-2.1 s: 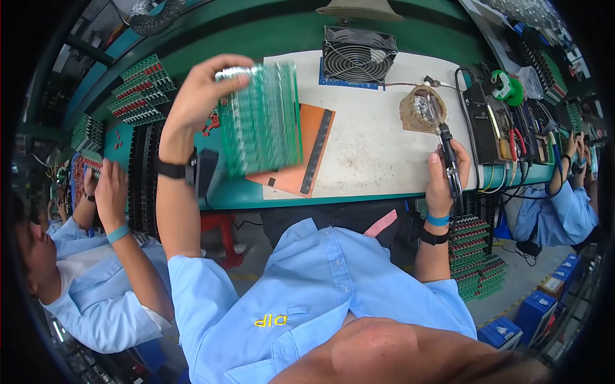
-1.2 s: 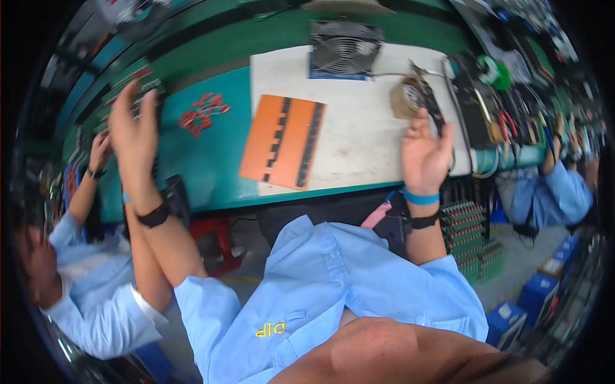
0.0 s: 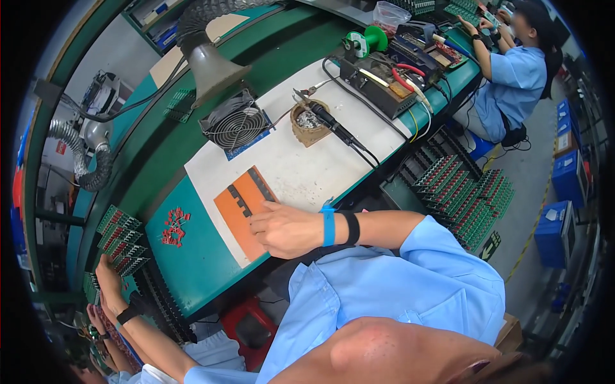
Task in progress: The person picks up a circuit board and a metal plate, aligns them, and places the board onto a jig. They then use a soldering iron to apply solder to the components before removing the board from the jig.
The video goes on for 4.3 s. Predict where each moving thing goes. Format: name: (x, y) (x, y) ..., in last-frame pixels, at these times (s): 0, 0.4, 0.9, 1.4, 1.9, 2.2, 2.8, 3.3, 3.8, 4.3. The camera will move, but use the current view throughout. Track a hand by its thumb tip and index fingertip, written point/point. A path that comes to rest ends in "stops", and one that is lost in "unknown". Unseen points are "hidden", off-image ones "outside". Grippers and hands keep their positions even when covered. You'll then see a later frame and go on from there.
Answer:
green circuit board panel: (123, 263) (127, 268) (171, 234) (242, 205) (245, 209) (245, 210) (235, 233) (229, 236) (220, 236) (217, 232)
metal plate with orange jig side: (250, 211) (284, 207) (286, 151) (273, 180) (273, 179) (271, 183) (289, 189) (245, 219) stops
left hand: (109, 269)/(108, 260) (106, 271)/(107, 267) (144, 239)/(146, 230) (222, 212)/(222, 200) (232, 212)/(231, 197) (234, 214)/(233, 199) (219, 257)/(213, 242) (213, 260)/(208, 247) (227, 266)/(208, 251) (245, 274)/(220, 268)
right hand: (271, 253)/(271, 242) (283, 250)/(270, 224) (325, 164)/(308, 138) (282, 180)/(276, 155) (280, 181)/(275, 155) (279, 180)/(273, 154) (307, 160)/(294, 133) (258, 232)/(243, 212) (247, 235)/(232, 214) (248, 230)/(234, 209)

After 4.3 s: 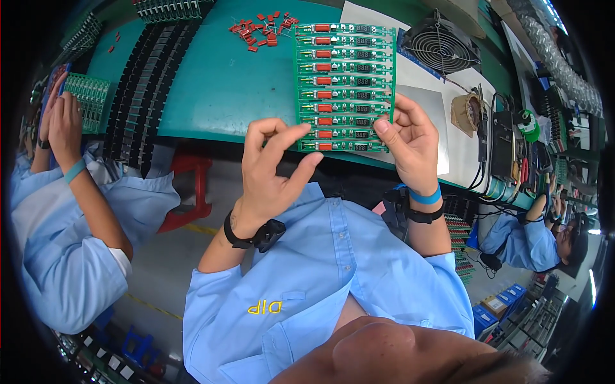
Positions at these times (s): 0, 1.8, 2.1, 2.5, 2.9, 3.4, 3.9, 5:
green circuit board panel: (345, 88) (332, 104) (330, 108) (336, 103) (336, 102) (342, 101) (341, 101) (326, 85)
left hand: (314, 154)/(305, 123) (318, 128)/(296, 75) (317, 120)/(290, 66) (303, 114)/(272, 70) (297, 119)/(306, 109) (307, 119)/(313, 111) (306, 119)/(313, 113) (288, 95)/(297, 94)
right hand: (378, 125)/(380, 92) (367, 143)/(370, 107) (366, 147)/(368, 111) (370, 142)/(371, 107) (373, 134)/(375, 100) (337, 111)/(338, 99) (332, 109)/(337, 102) (332, 117)/(322, 93)

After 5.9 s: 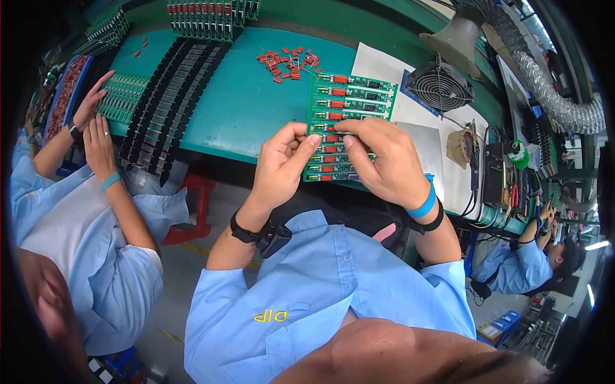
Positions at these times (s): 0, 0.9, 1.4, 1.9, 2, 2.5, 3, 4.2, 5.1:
left hand: (315, 137)/(320, 134) (314, 138)/(320, 133) (317, 139)/(323, 136) (315, 139)/(320, 133) (314, 139)/(320, 133) (314, 129)/(323, 127) (315, 128)/(322, 126) (323, 126)/(328, 127) (331, 124)/(332, 123)
right hand: (349, 141)/(342, 126) (361, 140)/(347, 125) (354, 154)/(337, 127) (353, 162)/(337, 129) (353, 162)/(336, 127) (338, 162)/(335, 124) (338, 155)/(335, 125) (350, 128)/(349, 121) (364, 117)/(361, 105)

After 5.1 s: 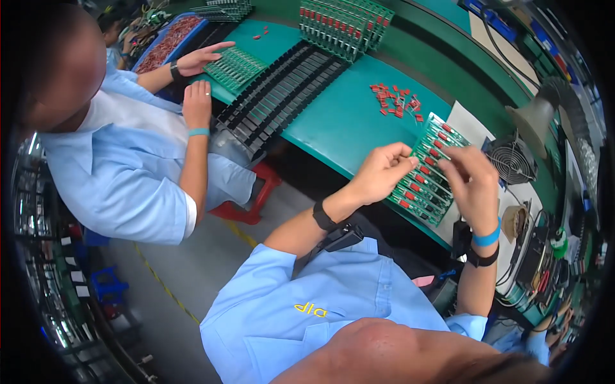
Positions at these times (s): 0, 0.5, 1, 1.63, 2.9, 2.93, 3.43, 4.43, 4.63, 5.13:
green circuit board panel: (430, 170) (429, 164) (428, 165) (427, 163) (420, 163) (421, 162) (440, 176) (445, 182) (446, 183) (454, 191)
metal plate with orange jig side: (459, 209) (459, 209) (459, 209) (459, 209) (468, 213) (469, 213) (471, 179) (470, 187) (473, 190) (477, 198)
left hand: (410, 159)/(411, 159) (403, 153)/(408, 155) (405, 155)/(412, 156) (401, 153)/(406, 153) (391, 162)/(397, 158) (392, 162)/(397, 158) (431, 186)/(434, 178) (442, 187)/(444, 185) (442, 191)/(444, 188) (445, 201)/(448, 196)
right hand: (441, 159)/(441, 148) (428, 162)/(430, 151) (426, 169)/(426, 157) (428, 172)/(428, 159) (441, 239)/(475, 211) (444, 239)/(478, 211) (436, 211)/(470, 180) (461, 201)/(488, 175) (462, 203)/(496, 177) (470, 207)/(504, 180)

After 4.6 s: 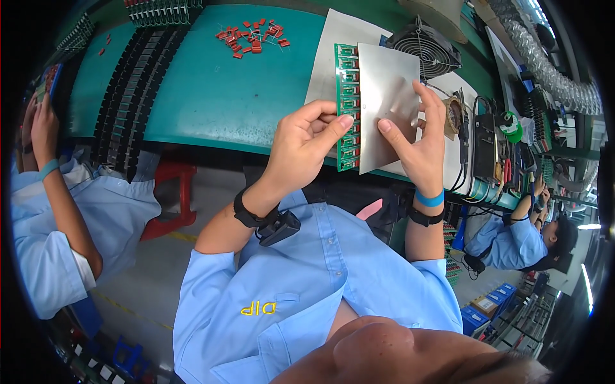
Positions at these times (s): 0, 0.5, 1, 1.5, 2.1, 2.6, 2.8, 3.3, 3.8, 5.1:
green circuit board panel: (352, 108) (365, 113) (412, 114) (399, 149) (376, 157) (373, 116) (376, 114) (390, 117) (376, 117) hidden
metal plate with orange jig side: (388, 106) (398, 113) (440, 134) (408, 172) (382, 172) (368, 137) (365, 132) (377, 135) stops
black soldering iron: (464, 133) (464, 133) (464, 133) (464, 133) (464, 133) (464, 133) (464, 133) (459, 133) (464, 172) (448, 165)
left hand: (347, 119)/(350, 115) (355, 130)/(358, 122) (365, 110)/(369, 117) (372, 123)/(384, 119) (354, 141)/(376, 132) (375, 122)/(379, 96) (362, 123)/(380, 92) (388, 131)/(413, 96) (392, 130)/(405, 107) unknown
right hand: (381, 123)/(415, 83) (391, 126)/(428, 83) (422, 144)/(477, 126) (416, 176)/(427, 172) (383, 206)/(388, 192) (339, 166)/(356, 145) (339, 156)/(356, 139) (461, 152)/(450, 133) (454, 183)/(468, 171) (431, 183)/(440, 166)

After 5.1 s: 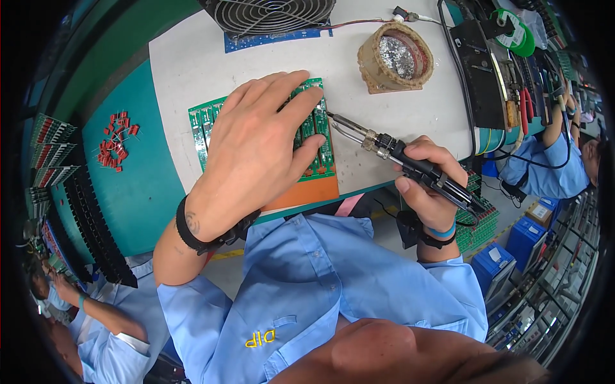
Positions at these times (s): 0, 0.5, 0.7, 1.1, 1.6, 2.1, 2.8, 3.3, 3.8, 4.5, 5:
black soldering iron: (408, 161) (409, 162) (409, 162) (411, 170) (409, 166) (445, 137) (396, 170) (398, 170) (395, 179) (384, 168) (389, 169)
right hand: (393, 187)/(404, 151) (392, 187)/(403, 150) (393, 188)/(404, 151) (396, 195)/(410, 160) (393, 182)/(403, 152) (422, 159)/(444, 128) (381, 184)/(389, 153) (385, 186)/(395, 153) (379, 194)/(389, 162) (372, 183)/(377, 150) (376, 183)/(383, 150)

